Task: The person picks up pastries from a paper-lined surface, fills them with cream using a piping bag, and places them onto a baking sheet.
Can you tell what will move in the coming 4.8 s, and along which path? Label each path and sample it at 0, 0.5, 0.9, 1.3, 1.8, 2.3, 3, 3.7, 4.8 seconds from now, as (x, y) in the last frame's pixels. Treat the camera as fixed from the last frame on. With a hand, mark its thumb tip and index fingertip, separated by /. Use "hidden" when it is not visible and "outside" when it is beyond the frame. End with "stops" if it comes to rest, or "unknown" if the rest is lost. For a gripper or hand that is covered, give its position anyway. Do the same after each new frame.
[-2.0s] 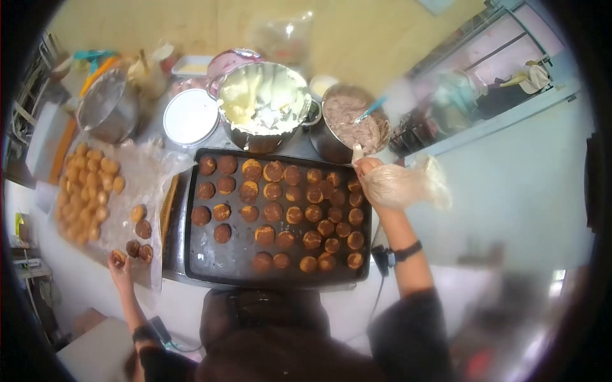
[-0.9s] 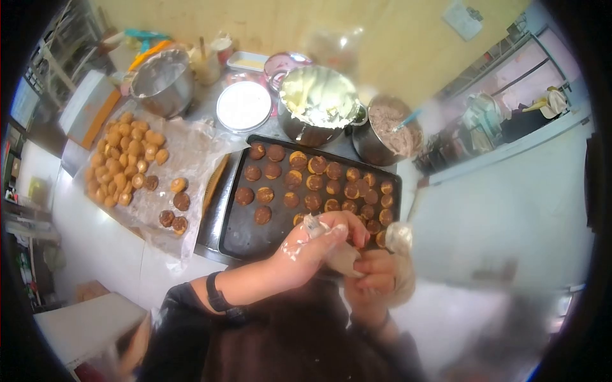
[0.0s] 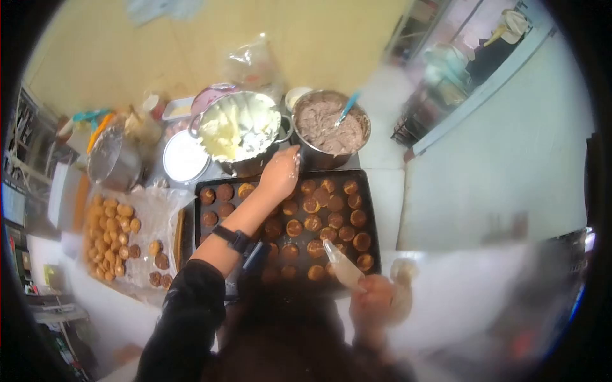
piping bag of chocolate cream: (373, 290) (377, 267) (377, 268) (378, 278) (302, 278) (276, 290) (280, 284) (277, 269) (345, 318)
chocolate-topped cream puff: (271, 274) (271, 274) (271, 274) (271, 274) (271, 274) (271, 274) (271, 274) (271, 274) (256, 286)
left hand: (298, 159)/(298, 152) (311, 129)/(320, 110) (309, 141)/(310, 120) (343, 270)/(347, 223) (305, 274)/(308, 250) (275, 264)/(271, 250) (288, 264)/(296, 265) (293, 237)/(294, 242) (241, 294)/(252, 266)
right hand: (354, 285)/(364, 295) (360, 266)/(375, 271) (360, 267)/(376, 272) (341, 276)/(344, 275) (311, 307)/(315, 273) (266, 306)/(286, 264) (269, 302)/(289, 258) (259, 294)/(274, 251) (342, 313)/(334, 317)

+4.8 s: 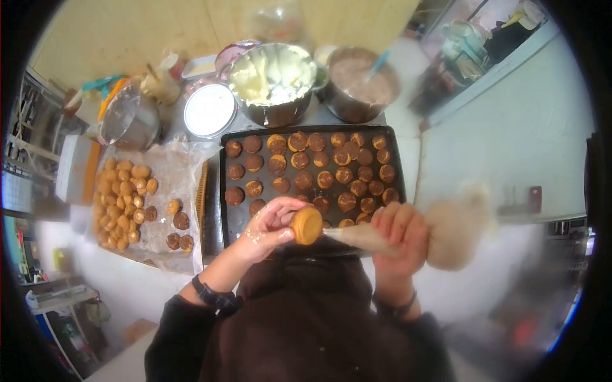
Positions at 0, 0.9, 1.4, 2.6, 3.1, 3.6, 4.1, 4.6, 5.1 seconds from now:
piping bag of chocolate cream: (421, 241) (409, 263) (415, 271) (386, 262) (417, 269) (423, 266) (413, 276) (390, 282) (379, 281)
chocolate-topped cream puff: (306, 225) (312, 242) (317, 245) (182, 204) stops
chocolate-topped cream puff: (321, 228) (321, 228) (321, 228) (321, 228) (326, 228) (335, 257) (331, 265) (181, 205) (158, 175)
left hand: (293, 233)/(301, 204) (301, 257)/(305, 221) (306, 261)/(311, 225) (184, 206)/(174, 195) (325, 240)/(332, 222) (332, 274)/(335, 243) (326, 282)/(330, 248) (192, 202)/(184, 194) (262, 223)/(261, 203)
right hand: (422, 231)/(406, 244) (393, 260)/(377, 267) (438, 273)/(395, 271) (421, 254)/(394, 273) (444, 263)/(417, 277) (442, 264)/(406, 280) (429, 277)/(394, 280) (397, 305)/(379, 285) (392, 301)/(366, 298)

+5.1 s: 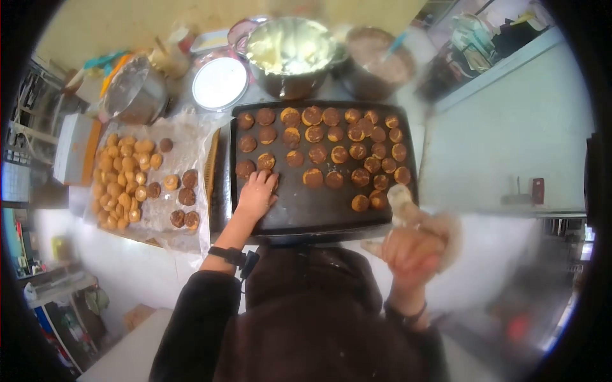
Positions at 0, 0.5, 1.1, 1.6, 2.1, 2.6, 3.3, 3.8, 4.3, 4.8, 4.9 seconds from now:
piping bag of chocolate cream: (423, 241) (424, 232) (426, 240) (413, 238) (325, 213) (341, 220) (350, 210) (390, 184) (428, 204) (468, 223) (473, 230)
chocolate-topped cream puff: (269, 181) (334, 237) (344, 245) (183, 162) (178, 149) stops
chocolate-topped cream puff: (313, 178) (313, 178) (313, 178) (313, 178) (313, 178) (313, 178) (313, 178) (313, 178) (319, 177) (357, 214) (362, 221)
left hand: (276, 196)/(277, 175) (331, 257)/(332, 216) (343, 266)/(347, 226) (191, 161)/(181, 156) (339, 205)/(343, 201) (355, 200)/(351, 211) (357, 197)/(356, 209) (371, 216)/(371, 183) (325, 186)/(327, 162) (362, 236)/(366, 193) (367, 247)/(373, 196)
right hand: (439, 260)/(406, 262) (450, 237)/(409, 256) (441, 254)/(399, 260) (371, 225)/(367, 234) (338, 246)/(341, 215) (392, 146)/(383, 173) (425, 129)/(409, 143) (426, 162)/(399, 151) (420, 204)/(427, 186) (456, 219)/(467, 198) (458, 223)/(470, 205)

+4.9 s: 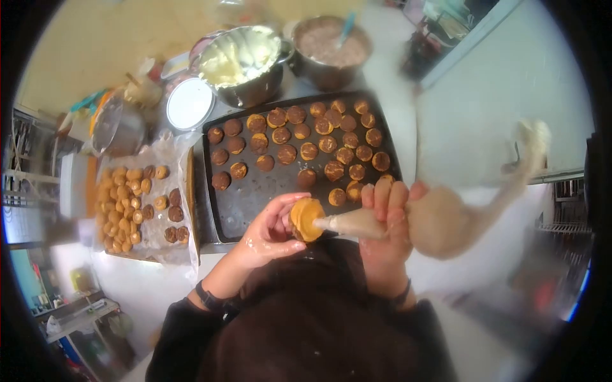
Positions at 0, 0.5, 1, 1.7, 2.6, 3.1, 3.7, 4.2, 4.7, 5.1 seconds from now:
piping bag of chocolate cream: (416, 223) (386, 249) (390, 248) (391, 255) (375, 228) (351, 228) (334, 218) (333, 207) (286, 217) (265, 210)
chocolate-topped cream puff: (306, 220) (302, 230) (306, 235) (302, 238) (179, 218) stops
chocolate-topped cream puff: (221, 180) (221, 180) (221, 180) (221, 180) (222, 177) (277, 237) (284, 232) (212, 207) (181, 203) (181, 203)
left hand: (305, 247)/(306, 193) (300, 263)/(296, 206) (303, 268)/(301, 212) (296, 269)/(293, 214) (224, 188)/(215, 170) (275, 267)/(257, 222) (284, 261)/(262, 216) (210, 218)/(197, 202) (217, 225)/(221, 193) (271, 204)/(278, 204)
right hand: (387, 216)/(411, 189) (345, 245)/(369, 219) (378, 234)/(362, 230) (403, 276)/(365, 262) (418, 224)/(378, 237) (376, 232)/(331, 246) (357, 220)/(318, 241) (336, 201)/(316, 217) (271, 225)/(271, 218) (236, 199)/(236, 177)

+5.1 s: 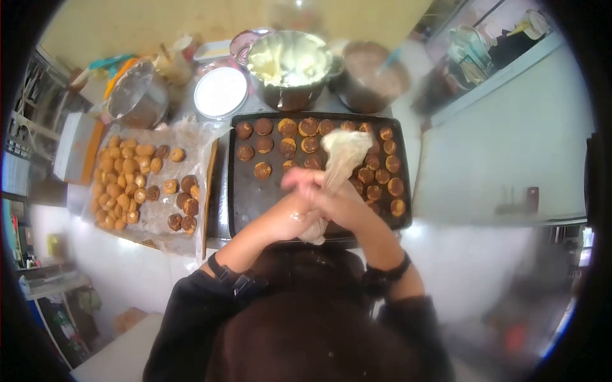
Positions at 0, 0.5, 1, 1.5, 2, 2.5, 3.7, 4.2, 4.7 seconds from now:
piping bag of chocolate cream: (318, 212) (310, 209) (318, 177) (361, 166) (380, 155) (408, 171) (409, 198) (443, 125) (437, 119)
chocolate-topped cream puff: (290, 166) (290, 166) (290, 166) (290, 166) (303, 173) (318, 202) (316, 218) (307, 205) (301, 193)
left hand: (321, 208)/(326, 209) (325, 194)/(326, 208) (324, 160)/(328, 166) (284, 178)/(283, 159) (306, 182)/(303, 165) (317, 223)/(317, 182) (311, 241)/(314, 202) (308, 221)/(308, 189) (307, 201)/(300, 180)
right hand: (300, 197)/(293, 176) (362, 113)/(359, 135) (305, 194)/(313, 154) (355, 167)/(348, 145) (393, 139)/(385, 160) (416, 164)/(394, 190) (454, 192)/(421, 203) (418, 105)/(428, 102) (422, 101)/(423, 102)

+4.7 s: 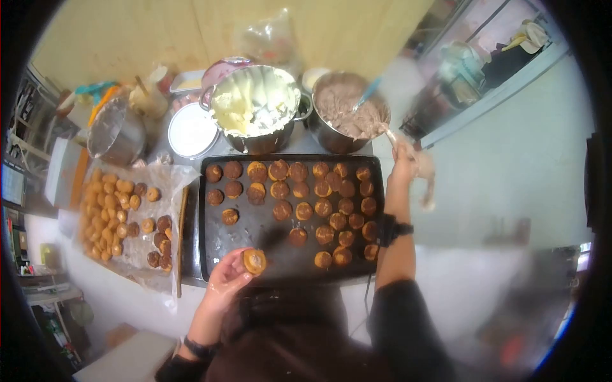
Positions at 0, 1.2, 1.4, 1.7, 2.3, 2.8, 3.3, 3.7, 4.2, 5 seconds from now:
piping bag of chocolate cream: (417, 162) (413, 199) (395, 222) (346, 254) (325, 263) (324, 304) (330, 320) (331, 329) (343, 298) (337, 252)
chocolate-topped cream puff: (253, 261) (226, 261) (170, 252) (154, 227) hidden hidden hidden hidden hidden hidden
chocolate-topped cream puff: (229, 216) (229, 216) (229, 216) (229, 216) (230, 216) (252, 294) (254, 314) (252, 317) (195, 258) (151, 198)
left hand: (253, 275)/(251, 249) (224, 275)/(222, 246) (184, 253)/(174, 239) (163, 227)/(154, 218) (233, 227)/(229, 210) (252, 315)/(249, 274) (256, 332)/(255, 289) (255, 331)/(254, 289) (201, 261)/(193, 247) (217, 206)/(211, 189)
right hand: (401, 143)/(403, 142) (390, 193)/(394, 190) (373, 219)/(379, 216) (348, 260)/(354, 248) (365, 257)/(335, 277) (368, 321)/(323, 325) (364, 345)/(320, 335) (345, 364)/(315, 338) (399, 317)/(396, 277) (357, 242)/(321, 237)

